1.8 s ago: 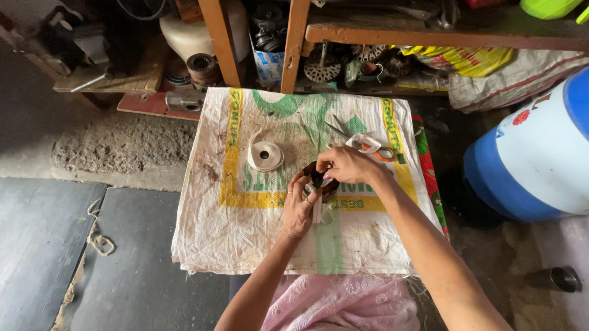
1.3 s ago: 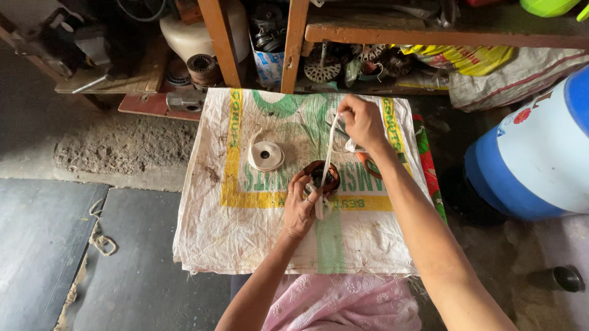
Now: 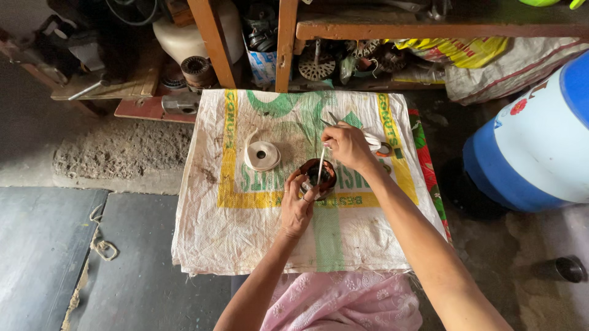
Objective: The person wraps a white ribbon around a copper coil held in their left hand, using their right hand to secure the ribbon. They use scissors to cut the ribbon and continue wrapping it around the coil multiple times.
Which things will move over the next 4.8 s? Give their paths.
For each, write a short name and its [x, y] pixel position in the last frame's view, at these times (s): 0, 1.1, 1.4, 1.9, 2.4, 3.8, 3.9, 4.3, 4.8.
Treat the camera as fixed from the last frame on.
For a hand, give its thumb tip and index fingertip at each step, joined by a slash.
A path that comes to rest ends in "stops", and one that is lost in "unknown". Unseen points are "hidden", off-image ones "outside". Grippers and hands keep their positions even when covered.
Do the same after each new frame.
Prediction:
right hand: [328, 141]/[327, 143] [325, 197]/[326, 196] [324, 201]/[323, 195] [322, 202]/[321, 197] [319, 204]/[321, 199] [320, 179]/[322, 179] [320, 178]/[321, 178] [318, 176]/[322, 176] [316, 173]/[323, 172]

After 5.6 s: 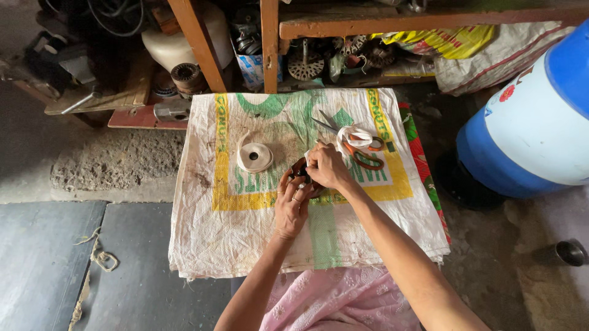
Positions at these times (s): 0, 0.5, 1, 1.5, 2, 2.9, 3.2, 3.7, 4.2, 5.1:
left hand: [307, 194]/[310, 184] [306, 194]/[309, 183] [306, 179]/[297, 167] [312, 171]/[308, 174] [312, 172]/[307, 173] [313, 174]/[307, 173] [315, 175]/[308, 173] [312, 173]/[307, 173] stops
right hand: [309, 169]/[316, 169] [307, 169]/[316, 168] [304, 170]/[307, 167] [322, 183]/[322, 184] [316, 191]/[319, 188] [316, 190]/[320, 190] [321, 187]/[323, 189] [316, 193]/[313, 185] stops

